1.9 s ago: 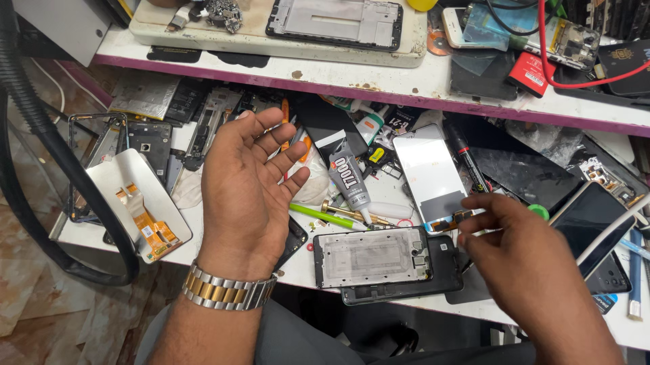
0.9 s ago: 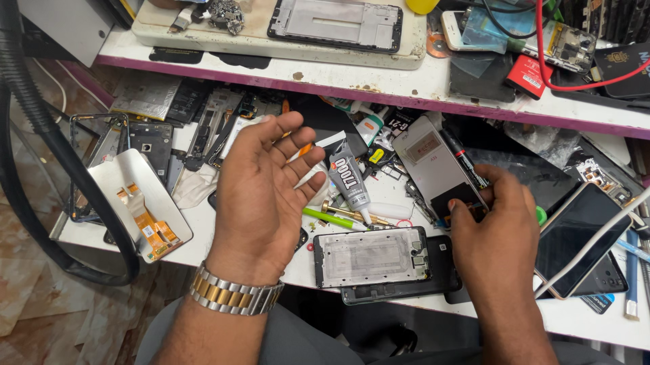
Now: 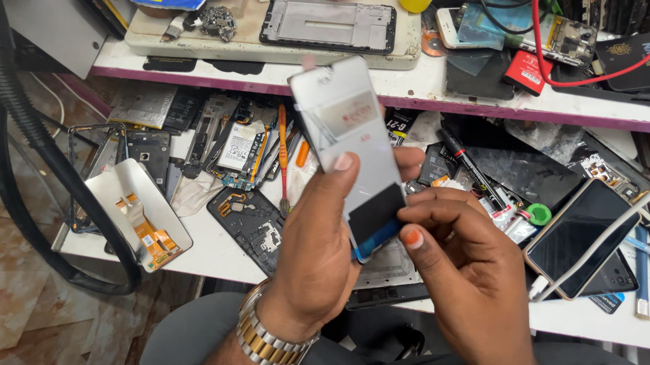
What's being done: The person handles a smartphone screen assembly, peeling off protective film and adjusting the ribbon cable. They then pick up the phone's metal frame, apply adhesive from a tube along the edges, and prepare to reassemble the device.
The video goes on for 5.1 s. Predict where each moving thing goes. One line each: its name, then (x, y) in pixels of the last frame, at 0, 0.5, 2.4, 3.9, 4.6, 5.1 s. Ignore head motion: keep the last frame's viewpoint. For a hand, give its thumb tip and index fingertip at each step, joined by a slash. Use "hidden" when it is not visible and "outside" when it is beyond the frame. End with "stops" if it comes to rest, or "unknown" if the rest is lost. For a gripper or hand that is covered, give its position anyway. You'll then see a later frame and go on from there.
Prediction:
smartphone screen assembly with silver A31 backing and orange ribbon cable: (351, 157) (315, 144) (358, 146) (382, 120) (365, 127) (372, 131)
left hand: (338, 156)/(404, 149) (311, 155)/(347, 106) (342, 159)/(409, 112) (388, 186)/(414, 154) (384, 192)/(403, 142) (387, 197)/(407, 148)
right hand: (410, 233)/(405, 217) (388, 251)/(393, 229) (640, 211)/outside (470, 218)/(470, 204) (424, 248)/(422, 221) (426, 246)/(432, 230)

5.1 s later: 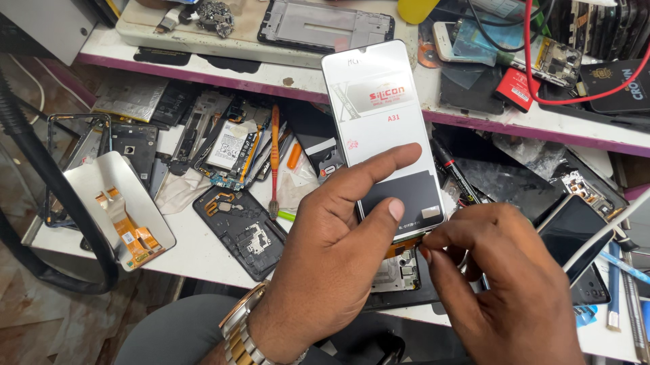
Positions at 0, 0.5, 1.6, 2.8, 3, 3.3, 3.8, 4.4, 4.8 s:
smartphone screen assembly with silver A31 backing and orange ribbon cable: (384, 140) (382, 143) (377, 147) (375, 146) (370, 131) (376, 114) (394, 120) (461, 135) (399, 126)
left hand: (399, 208)/(419, 160) (405, 218)/(417, 156) (406, 222)/(413, 154) (398, 222)/(410, 147) (397, 220)/(407, 137) (411, 236)/(424, 140) (418, 245)/(450, 152) (444, 254)/(501, 187) (425, 252)/(457, 155)
right hand: (430, 258)/(438, 243) (435, 251)/(437, 229) (431, 251)/(435, 225) (430, 255)/(440, 239) (438, 248)/(446, 234) (433, 245)/(434, 236) (447, 244)/(441, 238) (463, 254)/(457, 246) (467, 253)/(463, 252)

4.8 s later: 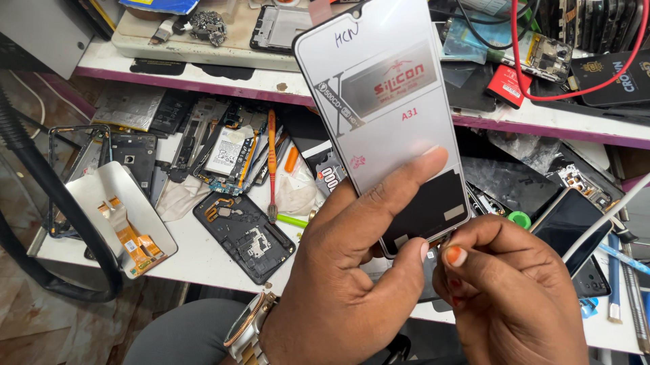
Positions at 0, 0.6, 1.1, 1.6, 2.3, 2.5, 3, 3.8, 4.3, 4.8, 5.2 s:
smartphone screen assembly with silver A31 backing and orange ribbon cable: (388, 130) (397, 131) (433, 128) (381, 130) (377, 130) (375, 131) (342, 116) (400, 129) (388, 133) (377, 129) (374, 128)
left hand: (414, 251)/(439, 156) (411, 250)/(448, 163) (418, 248)/(467, 182) (427, 249)/(432, 154) (424, 246)/(425, 154) (424, 245)/(425, 153) (401, 224)/(390, 132) (416, 243)/(436, 175) (418, 248)/(435, 161) (416, 245)/(427, 154) (415, 243)/(422, 152)
right hand: (460, 252)/(456, 251) (443, 241)/(440, 238) (447, 247)/(443, 245) (458, 248)/(452, 246) (459, 252)/(455, 249) (459, 254)/(454, 249) (453, 249)/(444, 244) (442, 243)/(433, 239) (452, 247)/(446, 248) (454, 250)/(445, 247) (457, 251)/(446, 248)

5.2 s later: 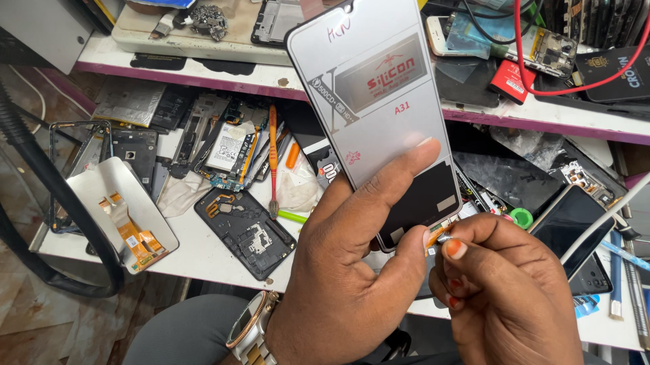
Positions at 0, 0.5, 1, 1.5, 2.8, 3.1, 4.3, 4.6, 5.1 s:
smartphone screen assembly with silver A31 backing and orange ribbon cable: (378, 122) (372, 120) (367, 118) (363, 117) (311, 99) (309, 101) (313, 104) (325, 104) (365, 111)
small dark piece of protective film: (443, 239) (444, 238) (444, 240) (446, 241) (460, 235) (457, 247) hidden hidden hidden
left hand: (419, 240)/(428, 146) (415, 240)/(425, 144) (413, 239)/(420, 142) (411, 236)/(417, 139) (379, 205)/(362, 111) (372, 201)/(358, 109) (374, 196)/(354, 110) (366, 191)/(366, 113) (424, 243)/(409, 136)
right hand: (462, 248)/(450, 244) (460, 249)/(452, 247) (461, 249)/(454, 249) (463, 253)/(457, 247) (479, 245)/(470, 245) (474, 256)/(454, 226) outside (454, 339)/(458, 329) (458, 249)/(437, 188)

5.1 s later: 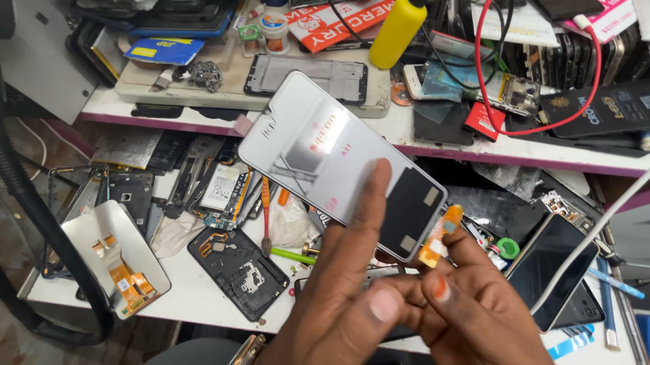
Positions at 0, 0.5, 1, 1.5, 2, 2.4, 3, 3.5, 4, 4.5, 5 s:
smartphone screen assembly with silver A31 backing and orange ribbon cable: (343, 164) (415, 217) (414, 307) (413, 321) (415, 324) (418, 323) (425, 323) (434, 325) (434, 326) (437, 323) (435, 321)
left hand: (386, 282)/(381, 186) (311, 239)/(324, 166) (396, 270)/(402, 243) (418, 296)/(424, 288) (418, 300)/(427, 288) (420, 294)/(428, 283) (417, 289)/(427, 253) (419, 293)/(428, 275) (417, 297)/(428, 283) (417, 298)/(425, 285) (417, 291)/(423, 277)
right hand: (433, 285)/(415, 227) (494, 257)/(497, 218) (477, 270)/(482, 226) (444, 277)/(440, 243) (441, 272)/(442, 252) (442, 278)/(443, 259) (447, 283)/(453, 255) (461, 284)/(477, 271) (463, 286)/(474, 266) (471, 293)/(518, 247) (464, 292)/(515, 231)

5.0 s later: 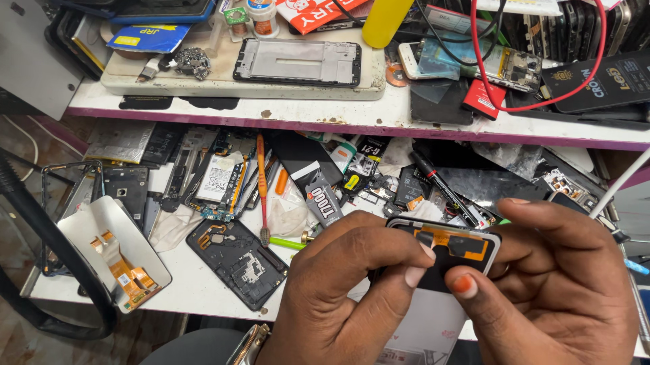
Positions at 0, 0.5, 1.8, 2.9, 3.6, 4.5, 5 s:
smartphone screen assembly with silver A31 backing and orange ribbon cable: (432, 304) (433, 306) (465, 325) (464, 329) (461, 334) (442, 331) (434, 325)
left hand: (412, 275)/(417, 260) (416, 275)/(422, 265) (446, 309)/(465, 296) (441, 310)/(424, 278) (456, 316)/(425, 274) (427, 281)/(416, 239) (411, 267)/(406, 230)
right hand: (462, 273)/(516, 208) (470, 274)/(519, 208) (514, 259)/(484, 216) (477, 276)/(512, 222) (471, 278)/(517, 221) (457, 282)/(506, 227) (470, 273)/(501, 216)

